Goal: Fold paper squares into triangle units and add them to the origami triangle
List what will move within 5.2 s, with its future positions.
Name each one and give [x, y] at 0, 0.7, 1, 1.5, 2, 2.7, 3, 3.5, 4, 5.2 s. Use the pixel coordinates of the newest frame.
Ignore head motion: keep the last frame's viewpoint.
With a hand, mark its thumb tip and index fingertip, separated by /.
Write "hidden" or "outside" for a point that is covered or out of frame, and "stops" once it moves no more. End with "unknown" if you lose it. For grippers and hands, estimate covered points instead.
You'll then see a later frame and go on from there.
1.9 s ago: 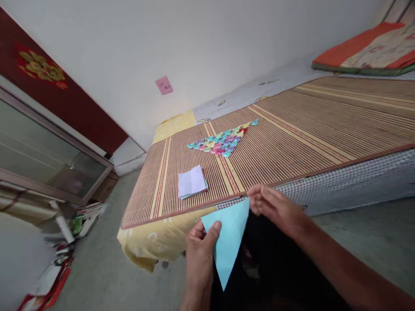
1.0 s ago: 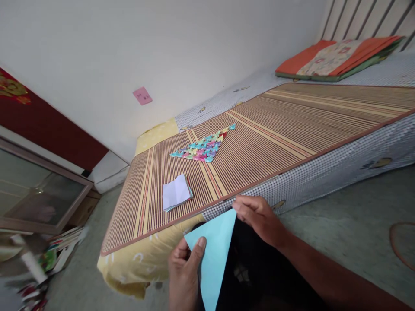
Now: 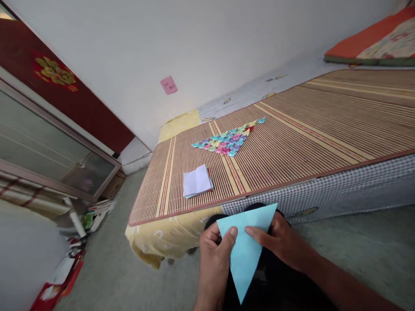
light blue origami paper: [245, 242] [246, 243] [251, 253] [248, 216] [239, 217] [245, 220] [240, 219] [233, 212] [230, 212] [240, 225]
left hand: [235, 226]/[240, 226] [241, 230]/[240, 239] [255, 240]/[248, 250] [217, 232]/[214, 223] [237, 221]/[234, 230] [206, 217]/[206, 222] [237, 230]/[234, 229] [234, 223]/[234, 223] [228, 221]/[226, 218] [231, 221]/[236, 236]
right hand: [244, 227]/[260, 237] [286, 190]/[296, 207] [247, 233]/[252, 236] [255, 204]/[268, 216] [251, 205]/[261, 217] [255, 204]/[265, 216] [254, 203]/[263, 216] [251, 207]/[260, 217] [251, 210]/[254, 214] [246, 214]/[251, 221]

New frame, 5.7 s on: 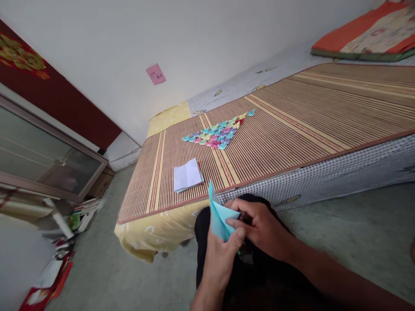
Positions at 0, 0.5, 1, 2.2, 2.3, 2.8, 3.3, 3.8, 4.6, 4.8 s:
light blue origami paper: [221, 217] [221, 216] [215, 211] [218, 220] [218, 220] [226, 225] [226, 226] [227, 227] [228, 227] [230, 228]
left hand: [241, 226]/[228, 202] [205, 212]/[204, 202] [206, 212]/[207, 201] [221, 215]/[205, 201] [221, 215]/[207, 201] [226, 220]/[209, 203] [226, 219]/[211, 203] [226, 220]/[214, 204] [223, 218]/[225, 220] [210, 222]/[215, 239]
right hand: [228, 218]/[234, 223] [254, 197]/[250, 195] [236, 222]/[226, 222] [233, 211]/[247, 225] [235, 208]/[244, 219] [236, 206]/[242, 214] [235, 207]/[242, 216] [233, 207]/[238, 205] [239, 205]/[239, 212] [241, 202]/[241, 208]

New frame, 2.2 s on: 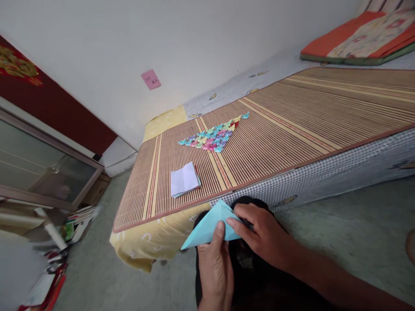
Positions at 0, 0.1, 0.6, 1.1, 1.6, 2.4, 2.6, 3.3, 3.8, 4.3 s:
light blue origami paper: [215, 225] [216, 226] [223, 230] [224, 231] [224, 232] [226, 233] [228, 233] [221, 233] [218, 228] [205, 222]
left hand: [219, 220]/[202, 206] [219, 220]/[204, 206] [224, 225]/[206, 208] [223, 224]/[209, 208] [223, 225]/[211, 209] [220, 223]/[223, 225] [207, 228]/[214, 246] [230, 231]/[222, 220] [221, 225]/[211, 215] unknown
right hand: [230, 216]/[245, 230] [232, 213]/[241, 223] [233, 211]/[240, 219] [232, 212]/[239, 220] [230, 212]/[235, 210] [236, 209]/[236, 216] [238, 207]/[238, 213] [234, 208]/[234, 216] [230, 243]/[237, 244] [239, 221]/[240, 230]

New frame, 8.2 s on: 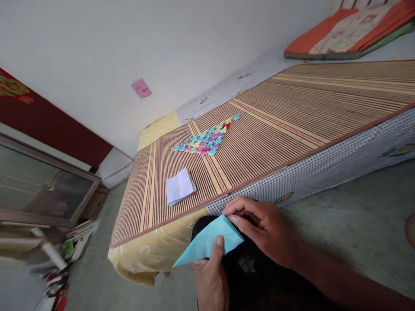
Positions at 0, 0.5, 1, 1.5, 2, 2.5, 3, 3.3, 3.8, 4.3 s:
light blue origami paper: [214, 239] [213, 239] [213, 239] [217, 240] [214, 237] [218, 232] [231, 244] [229, 247] [221, 237] [225, 238]
left hand: [219, 234]/[216, 229] [215, 233]/[209, 221] [215, 233]/[209, 220] [223, 237]/[207, 218] [217, 235]/[217, 224] [207, 232]/[207, 225] [232, 228]/[229, 239] [228, 224]/[221, 234] [218, 215]/[213, 225] [223, 216]/[215, 219]
right hand: [232, 216]/[227, 218] [232, 218]/[225, 220] [232, 219]/[226, 220] [228, 217]/[232, 225] [234, 221]/[230, 223] [233, 219]/[245, 230] [234, 231]/[243, 242] [229, 226]/[237, 235] [224, 215]/[232, 221] [226, 216]/[231, 219]

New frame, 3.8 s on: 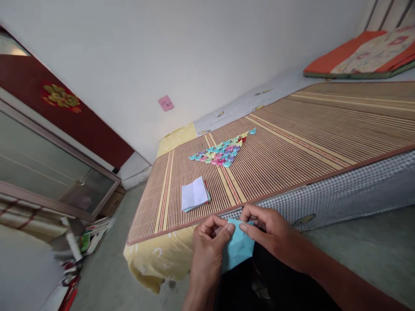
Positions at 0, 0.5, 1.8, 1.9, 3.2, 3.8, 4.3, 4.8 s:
light blue origami paper: [236, 244] [240, 246] [242, 238] [245, 241] [245, 246] [245, 247] [246, 250] [241, 240]
left hand: [235, 223]/[229, 232] [240, 224]/[231, 227] [229, 221]/[228, 230] [232, 221]/[232, 226] [232, 222]/[235, 229] [233, 221]/[237, 227] [236, 221]/[235, 225] [231, 220]/[230, 227]
right hand: [239, 224]/[247, 231] [242, 225]/[247, 229] [233, 217]/[238, 227] [235, 215]/[241, 228] [240, 217]/[229, 217] [242, 218]/[232, 218] [242, 220]/[231, 215] [240, 211]/[245, 228]

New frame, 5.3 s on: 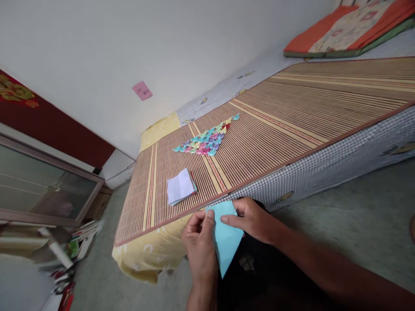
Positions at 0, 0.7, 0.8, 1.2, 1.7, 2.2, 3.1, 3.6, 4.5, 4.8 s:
light blue origami paper: [225, 233] [226, 226] [229, 225] [237, 221] [225, 214] [230, 226] [227, 238] [230, 236] [226, 225] [231, 225]
left hand: [212, 211]/[211, 218] [213, 209]/[212, 217] [212, 209]/[211, 218] [215, 208]/[217, 215] [216, 213]/[216, 216] [213, 213]/[221, 215] [222, 220]/[228, 234] [223, 221]/[234, 227] [217, 213]/[227, 217] [222, 213]/[231, 213]
right hand: [219, 220]/[227, 225] [221, 219]/[222, 218] [224, 216]/[227, 218] [229, 208]/[229, 212] [228, 238]/[217, 231] [243, 217]/[231, 204] [232, 235]/[241, 239] [232, 221]/[239, 231] [233, 212]/[230, 205] [226, 209]/[235, 216]

